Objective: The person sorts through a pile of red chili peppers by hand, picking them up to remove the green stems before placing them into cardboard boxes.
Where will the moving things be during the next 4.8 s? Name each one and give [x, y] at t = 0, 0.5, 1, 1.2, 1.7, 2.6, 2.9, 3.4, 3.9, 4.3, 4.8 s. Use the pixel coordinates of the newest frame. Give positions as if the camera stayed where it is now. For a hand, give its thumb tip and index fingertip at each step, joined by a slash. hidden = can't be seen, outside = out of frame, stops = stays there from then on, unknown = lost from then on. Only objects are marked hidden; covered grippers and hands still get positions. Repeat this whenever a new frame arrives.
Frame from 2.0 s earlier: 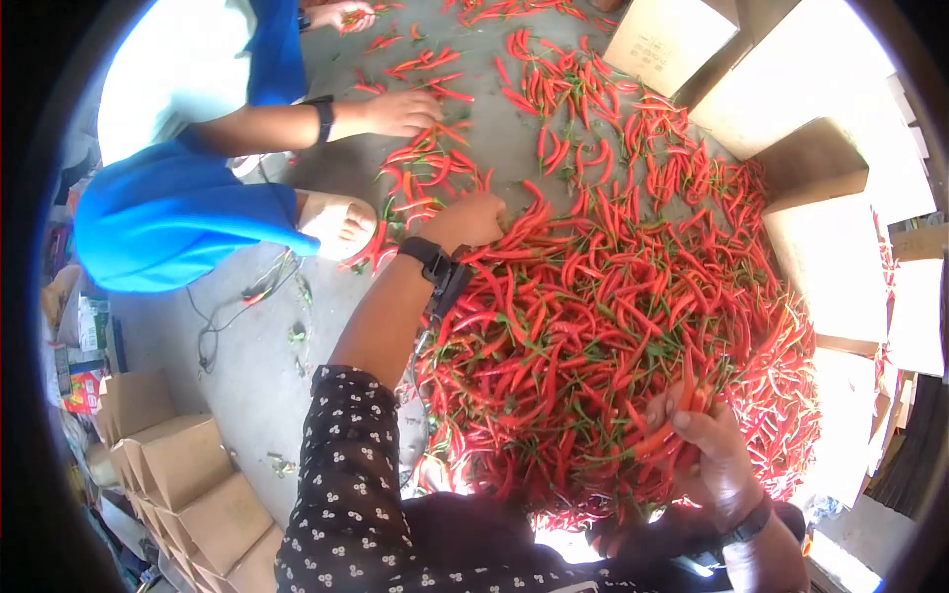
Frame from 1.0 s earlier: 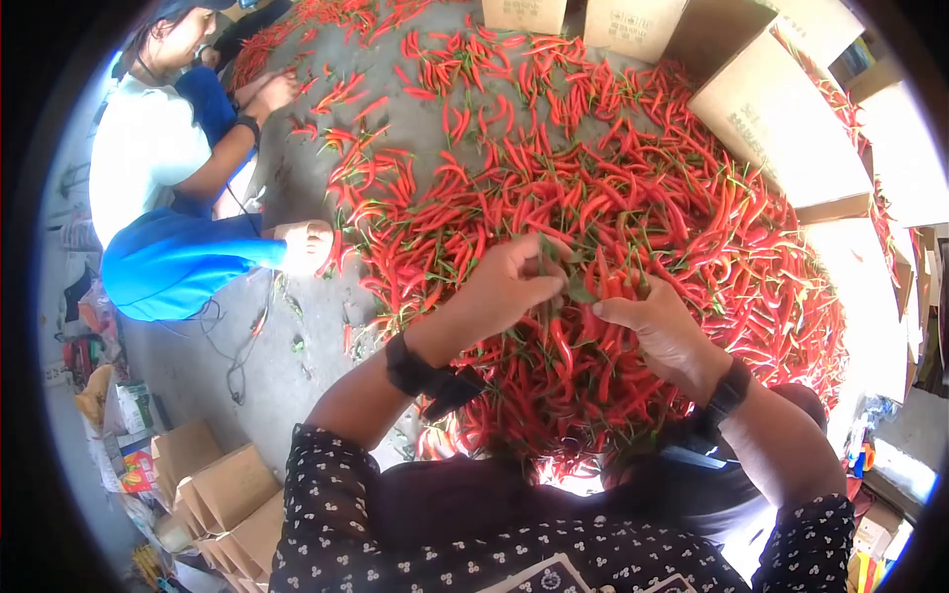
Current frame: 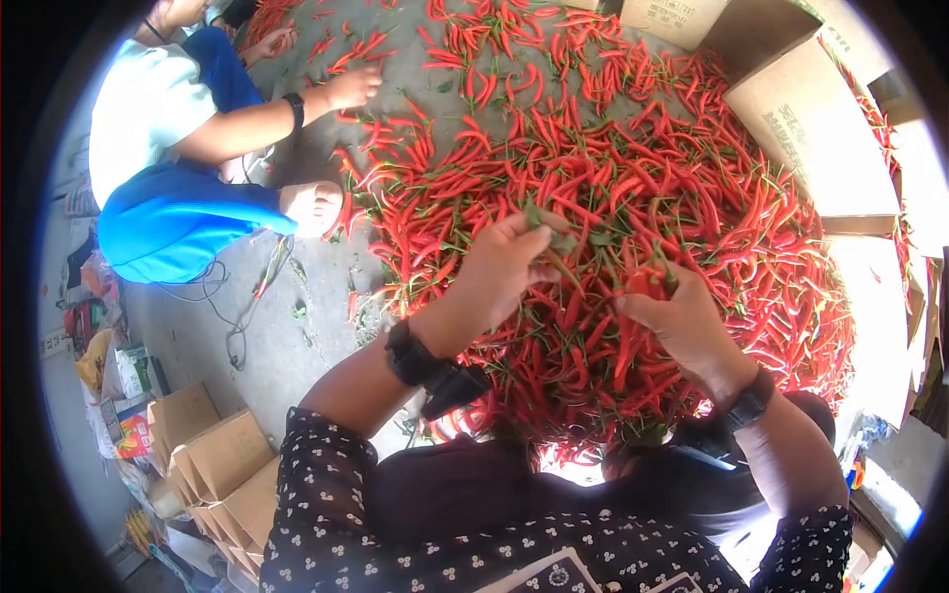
bunch of red-orange chili peppers: [645, 288] [631, 310] [648, 316] [647, 313] [652, 310] [665, 322] [662, 319] [737, 266] [742, 263] [716, 269] [692, 274]
chili sprig with green leaves: [552, 243] [585, 271] hidden hidden hidden hidden hidden hidden hidden hidden hidden
left hand: [547, 230]/[563, 226] [597, 291]/[606, 283] [375, 204]/[373, 177] [483, 238]/[482, 219] [490, 227]/[485, 185] [459, 229]/[470, 185] [500, 226]/[513, 170] [499, 227]/[507, 218] [620, 286]/[628, 275] [637, 252]/[627, 245] [414, 190]/[400, 149]
right hand: [619, 304]/[616, 283] [612, 332]/[607, 304] [637, 302]/[635, 286] [639, 287]/[630, 283] [640, 286]/[634, 287] [656, 298]/[650, 294] [652, 290]/[645, 285] [743, 224]/[729, 225] [738, 222]/[731, 216] [717, 228]/[707, 221] [691, 235]/[684, 233]

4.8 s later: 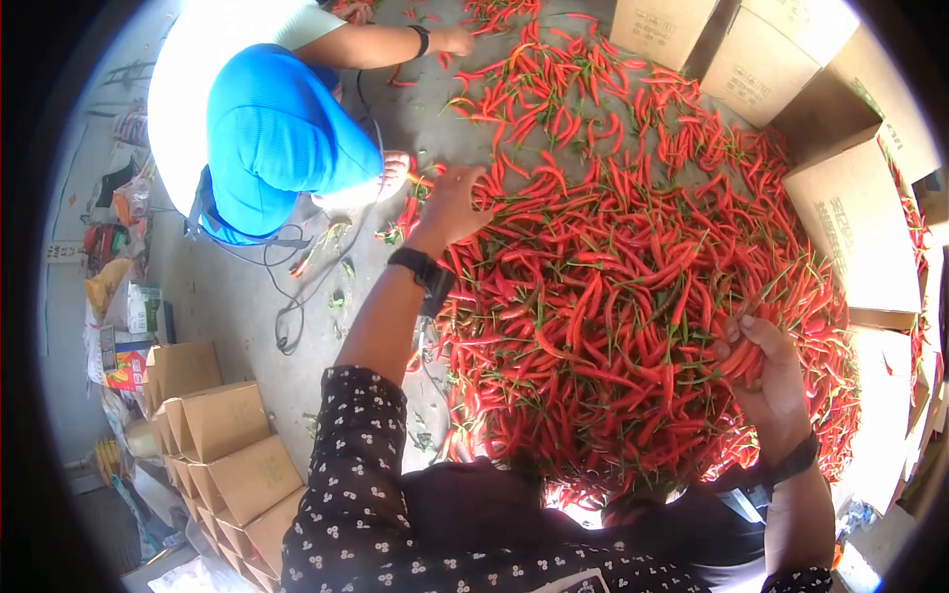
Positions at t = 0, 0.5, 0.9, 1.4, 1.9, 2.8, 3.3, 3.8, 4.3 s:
bunch of red-orange chili peppers: [743, 353] [729, 339] [741, 350] [746, 357] [744, 368] [784, 381] [753, 428] [816, 428] [801, 408]
handful of red chili peppers: hidden hidden hidden hidden hidden [615, 298] [737, 313] [851, 316] hidden
left hand: [488, 213]/[482, 169] [457, 234]/[465, 200] [551, 207]/[550, 179] [573, 222]/[568, 176] [566, 250]/[567, 230] [583, 339]/[605, 263] [691, 380]/[721, 287] [826, 432]/[859, 358] [641, 242]/[638, 204]
right hand: [749, 318]/[743, 316] [728, 307]/[721, 305] [742, 317]/[735, 309] [744, 333]/[737, 321] [743, 340]/[738, 331] [796, 346]/[787, 337] [735, 426]/[732, 410] [816, 425]/[807, 412] [802, 402]/[791, 385]

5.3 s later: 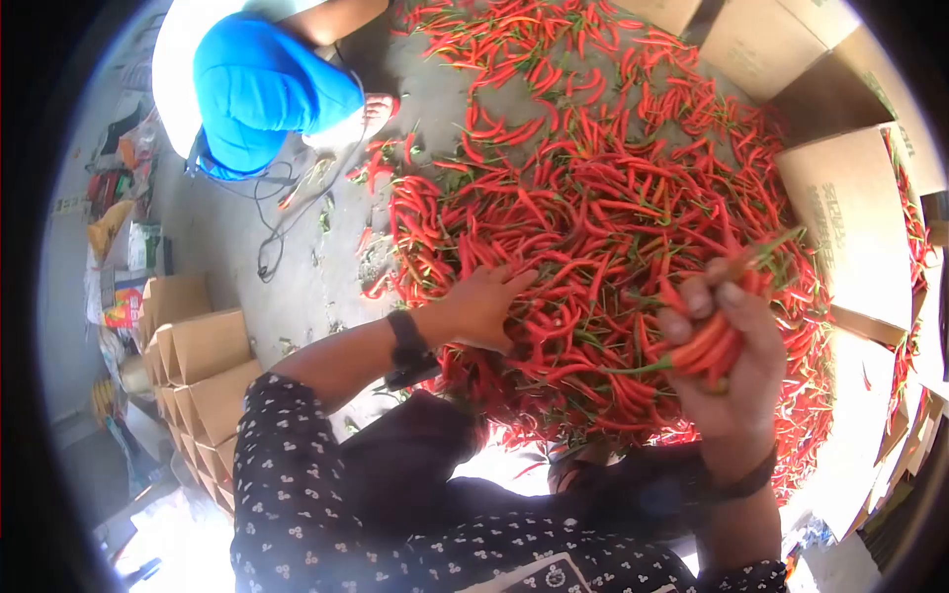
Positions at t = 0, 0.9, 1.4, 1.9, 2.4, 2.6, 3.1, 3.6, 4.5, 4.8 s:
bunch of red-orange chili peppers: [715, 332] [710, 364] [699, 370] [700, 365] [701, 361] [715, 370] [739, 394] [742, 381] [682, 373] [664, 368]
left hand: [509, 346]/[533, 273] [549, 437]/[576, 406] [459, 229]/[447, 191] [453, 299]/[450, 236] [465, 298]/[464, 251] [464, 295]/[466, 258] [672, 361]/[720, 297] [429, 360]/[433, 284] [472, 349]/[497, 297] [479, 340]/[519, 307]
right hand: [730, 292]/[717, 277] [742, 323]/[727, 299] [724, 328]/[710, 307] unknown

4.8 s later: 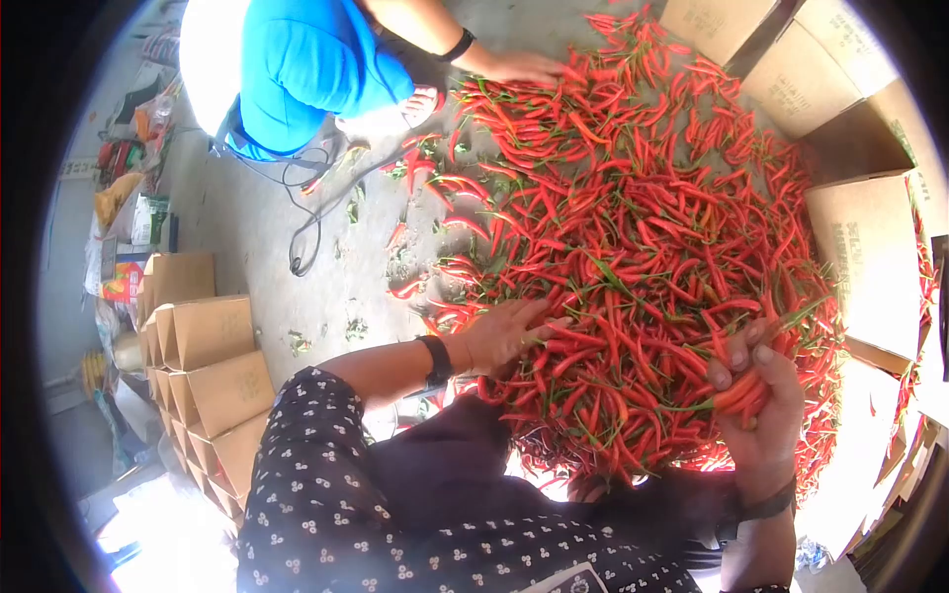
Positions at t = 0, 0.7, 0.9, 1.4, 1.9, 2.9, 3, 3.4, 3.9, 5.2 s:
bunch of red-orange chili peppers: [746, 385] [766, 389] [779, 385] [754, 355] [751, 363] [769, 365] [762, 361] [754, 362] [729, 342] [713, 315]
left hand: [519, 351]/[568, 320] [631, 441]/[694, 418] [655, 289]/[680, 262] [575, 204]/[593, 145] [556, 213]/[580, 167] [635, 196]/[628, 200] [628, 204]/[630, 204] [536, 174]/[531, 165] [520, 183]/[492, 154] [471, 125]/[484, 113]
right hand: [766, 348]/[756, 331] [793, 350]/[783, 329] [801, 349]/[795, 331] [763, 327]/[758, 319] [762, 335]/[755, 321] [777, 334]/[771, 321] [767, 331]/[763, 321] [767, 330]/[758, 316] [736, 308]/[731, 301] [717, 289]/[713, 288]

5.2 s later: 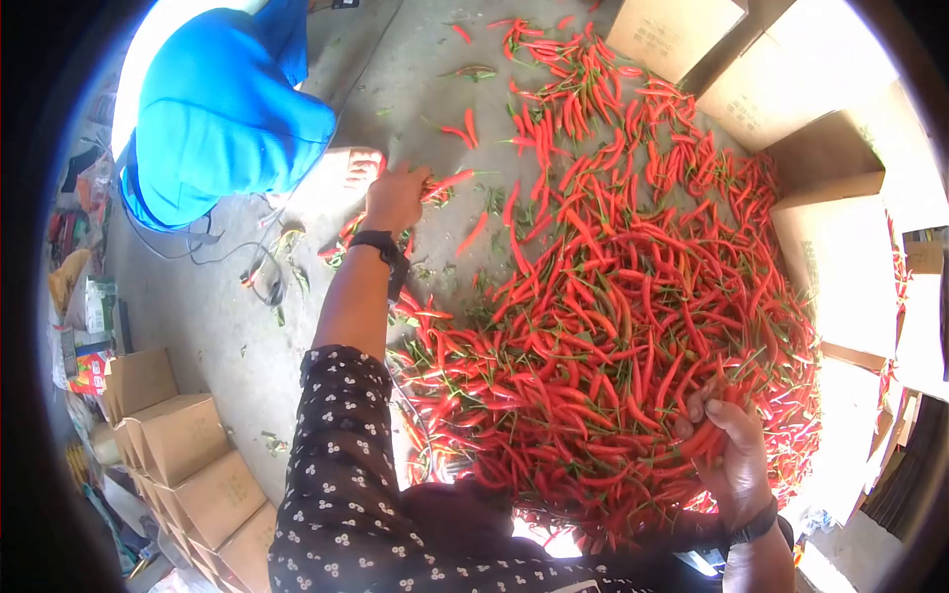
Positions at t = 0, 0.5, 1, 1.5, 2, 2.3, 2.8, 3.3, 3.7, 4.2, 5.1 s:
bunch of red-orange chili peppers: [712, 427] [726, 467] [760, 474] [731, 453] [717, 442] [713, 444] [713, 450] [727, 451] [722, 436] [746, 442] [734, 470]
handful of red chili peppers: [430, 190] [522, 254] hidden hidden hidden hidden hidden hidden hidden hidden hidden
small handful of red chili peppers: hidden hidden [425, 201] [425, 201] [425, 201] [425, 201] [430, 193] [433, 186] [560, 190] hidden hidden
left hand: [412, 197]/[425, 179] [534, 219]/[540, 209] [641, 312]/[638, 286] [376, 298]/[378, 281] [348, 242]/[344, 233] [354, 248]/[347, 245] [435, 220]/[424, 209] [417, 188]/[425, 181] [560, 220]/[553, 196] [615, 258]/[649, 215] [584, 281]/[585, 258]
right hand: [716, 403]/[710, 396] [730, 446]/[724, 437] [777, 448]/[770, 426] [742, 426]/[739, 404] [722, 415]/[717, 384] [725, 415]/[718, 394] [724, 421]/[721, 401] [737, 427]/[730, 409] [731, 410]/[720, 397] [747, 420]/[742, 403] [728, 458]/[723, 441]

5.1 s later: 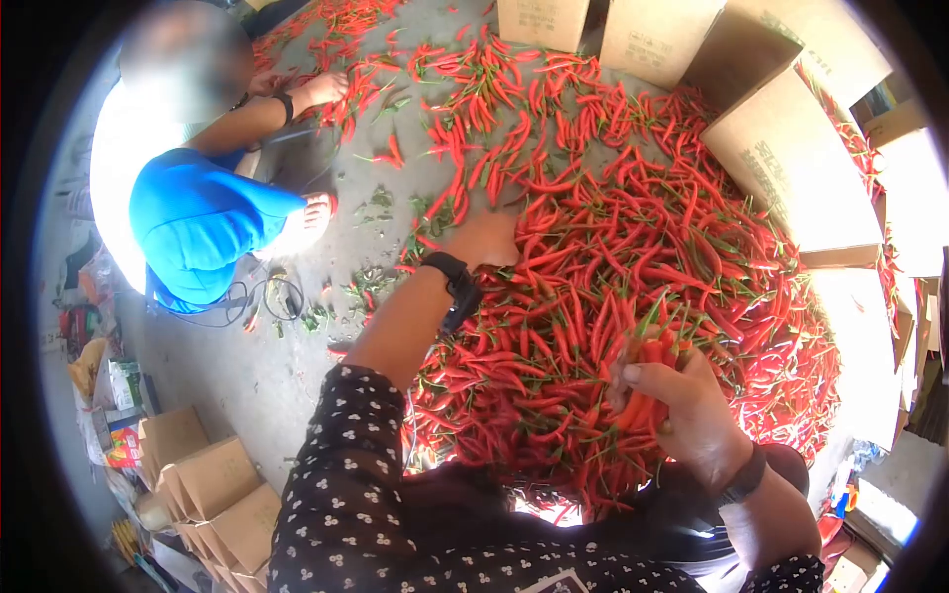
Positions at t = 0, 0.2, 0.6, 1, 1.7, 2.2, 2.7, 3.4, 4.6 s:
bunch of red-orange chili peppers: [647, 385] [630, 411] [620, 454] [633, 452] [624, 399] [626, 401] [617, 390] [724, 424] [823, 417]
handful of red chili peppers: [528, 231] [527, 231] [597, 200] hidden hidden hidden hidden hidden hidden
large handful of red chili peppers: hidden hidden hidden hidden hidden hidden [529, 278] [544, 288] [797, 344]
left hand: [511, 252]/[510, 232] [507, 254]/[508, 229] [606, 217]/[602, 176] [618, 213]/[610, 191] [549, 219]/[566, 219] [460, 243]/[452, 249] [519, 321]/[520, 259] [520, 320]/[530, 276] [776, 383]/[800, 335]
right hand: [629, 371]/[623, 354] [606, 404]/[604, 384] [591, 454]/[587, 432] [599, 458]/[602, 437] [600, 405]/[599, 383] [606, 391]/[601, 374] [600, 385]/[594, 365] [737, 396]/[728, 384] [832, 446]/[822, 430]

